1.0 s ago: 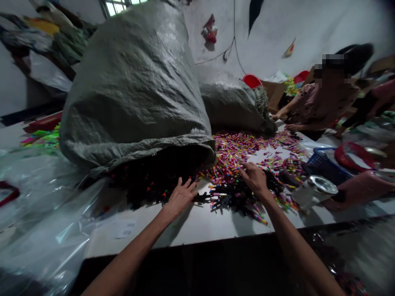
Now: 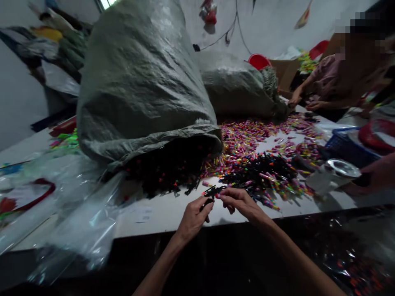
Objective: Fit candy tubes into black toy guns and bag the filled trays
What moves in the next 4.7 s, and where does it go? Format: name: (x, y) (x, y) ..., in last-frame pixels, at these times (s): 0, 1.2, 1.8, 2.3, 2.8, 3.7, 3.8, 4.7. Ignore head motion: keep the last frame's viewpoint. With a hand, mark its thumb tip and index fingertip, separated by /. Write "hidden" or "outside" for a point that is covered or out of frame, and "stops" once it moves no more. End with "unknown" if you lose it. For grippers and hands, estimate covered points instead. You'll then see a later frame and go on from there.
black toy gun: (207, 202) (213, 219) hidden hidden (213, 193) hidden hidden hidden
pink candy tube: (219, 196) (223, 212) (225, 227) (228, 222) hidden hidden hidden hidden
black toy gun: hidden hidden hidden hidden hidden (181, 199) (182, 198) (191, 199)
pink candy tube: hidden hidden hidden hidden hidden (199, 210) (201, 213) (211, 211)
left hand: (214, 202)/(215, 208) (217, 222)/(224, 221) (229, 232)/(229, 246) (229, 228)/(232, 222) (193, 189)/(195, 179) (185, 197)/(183, 194) (187, 196)/(185, 193) (198, 198)/(195, 196)
right hand: (222, 196)/(219, 200) (225, 212)/(218, 213) (229, 228)/(222, 231) (232, 222)/(227, 225) (225, 190)/(223, 191) (197, 207)/(199, 211) (198, 212)/(199, 214) (209, 214)/(207, 212)

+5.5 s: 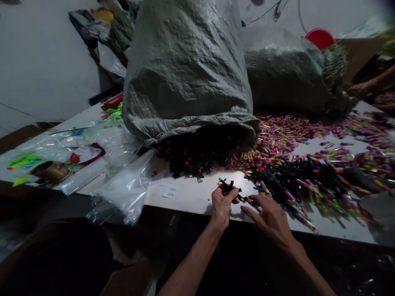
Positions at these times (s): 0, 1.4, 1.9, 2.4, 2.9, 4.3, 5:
black toy gun: hidden (203, 163) (216, 186) (221, 183) (220, 187) (224, 189) (268, 202)
pink candy tube: hidden hidden (240, 186) (239, 199) (243, 197) (239, 206) (278, 197)
left hand: (240, 188)/(237, 188) (203, 166)/(203, 162) (216, 176)/(213, 174) (224, 178)/(218, 176) (225, 182)/(221, 182) (227, 181)/(221, 177) (232, 186)/(231, 171)
right hand: (246, 205)/(248, 200) (238, 163)/(235, 164) (236, 185)/(237, 185) (237, 198)/(238, 196) (239, 199)/(241, 201) (239, 206)/(237, 203) (275, 198)/(277, 194)

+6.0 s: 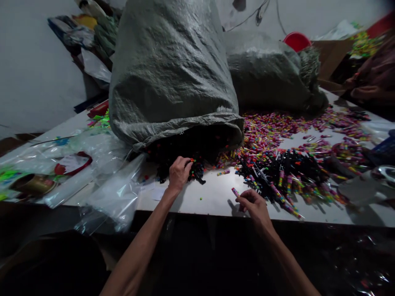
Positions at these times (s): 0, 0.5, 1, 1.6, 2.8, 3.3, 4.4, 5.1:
black toy gun: (196, 173) (210, 188) (207, 191) (207, 192) (213, 195) (216, 195) (213, 194) (208, 197)
pink candy tube: (237, 194) (222, 191) (220, 205) (219, 209) (225, 214) (226, 217) (232, 203) (232, 207)
left hand: (192, 164)/(193, 161) (212, 174)/(209, 175) (203, 169)/(201, 171) (201, 169)/(200, 172) (208, 169)/(209, 171) (212, 170)/(210, 171) (228, 197)/(227, 198) (225, 203)/(222, 201)
right hand: (237, 196)/(240, 198) (224, 193)/(220, 189) (225, 208)/(217, 203) (224, 217)/(216, 205) (230, 219)/(222, 210) (231, 230)/(225, 214) (234, 206)/(228, 203) (238, 212)/(228, 207)

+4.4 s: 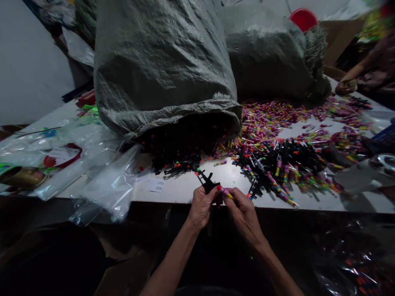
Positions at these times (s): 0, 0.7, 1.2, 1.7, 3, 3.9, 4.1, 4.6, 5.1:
black toy gun: (208, 184) (202, 187) (204, 187) (220, 182) hidden hidden hidden hidden hidden
pink candy tube: (226, 193) (227, 197) (229, 199) (240, 196) hidden hidden hidden hidden hidden
black toy gun: hidden hidden hidden hidden (210, 192) (212, 207) (212, 210) (215, 210) hidden
pink candy tube: hidden hidden hidden hidden (219, 190) (229, 197) (229, 200) (228, 202) hidden
left hand: (222, 187)/(222, 189) (219, 193)/(217, 191) (222, 196)/(218, 193) (234, 189)/(232, 185) (216, 189)/(218, 190) (222, 197)/(227, 201) (222, 199)/(227, 205) (225, 202)/(228, 209) (237, 209)/(238, 207)
right hand: (228, 196)/(222, 193) (232, 202)/(223, 197) (233, 206)/(226, 197) (244, 202)/(239, 194) (220, 189)/(219, 188) (231, 198)/(229, 196) (232, 202)/(230, 199) (232, 204)/(230, 202) (243, 207)/(240, 207)

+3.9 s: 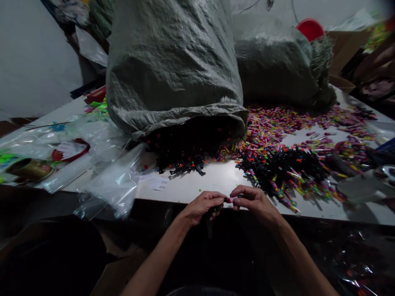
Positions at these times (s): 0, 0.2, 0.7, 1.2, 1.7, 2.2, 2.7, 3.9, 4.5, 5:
black toy gun: hidden hidden hidden hidden (205, 164) (198, 169) (207, 174) hidden (211, 186) (210, 188)
pink candy tube: hidden hidden hidden hidden hidden hidden hidden (218, 170) (219, 183) (214, 186)
left hand: (226, 199)/(230, 203) (226, 201)/(231, 207) (229, 204)/(231, 211) (240, 211)/(241, 210) (201, 163)/(208, 162) (193, 174)/(207, 170) (207, 176)/(212, 174) unknown
right hand: (235, 200)/(233, 198) (236, 204)/(234, 201) (236, 206)/(234, 204) (246, 210)/(243, 209) (248, 183)/(245, 169) (257, 170)/(252, 161) (227, 154)/(226, 155) (221, 173)/(222, 172) (219, 186)/(217, 186) (217, 189)/(215, 189)

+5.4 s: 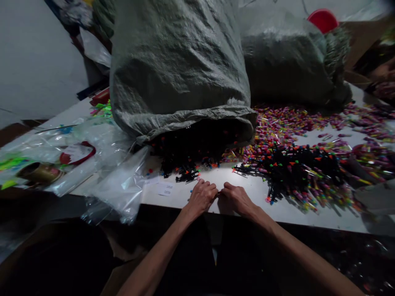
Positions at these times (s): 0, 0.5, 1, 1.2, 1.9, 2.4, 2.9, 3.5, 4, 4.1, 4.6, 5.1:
black toy gun: (217, 194) (243, 189) (274, 183) hidden hidden hidden hidden hidden hidden hidden hidden hidden
black toy gun: hidden hidden hidden hidden (202, 191) (201, 190) (202, 187) (203, 185) (205, 186) (206, 188) (207, 187) (213, 189)
right hand: (225, 194)/(224, 197) (230, 211)/(226, 205) (271, 161)/(276, 153) (235, 167)/(235, 164) (219, 159)/(221, 159) (220, 173)/(221, 174) (226, 156)/(228, 156) (215, 205)/(215, 195) (216, 207)/(215, 203) (216, 208)/(215, 204) (220, 207)/(217, 203) (224, 208)/(220, 206)

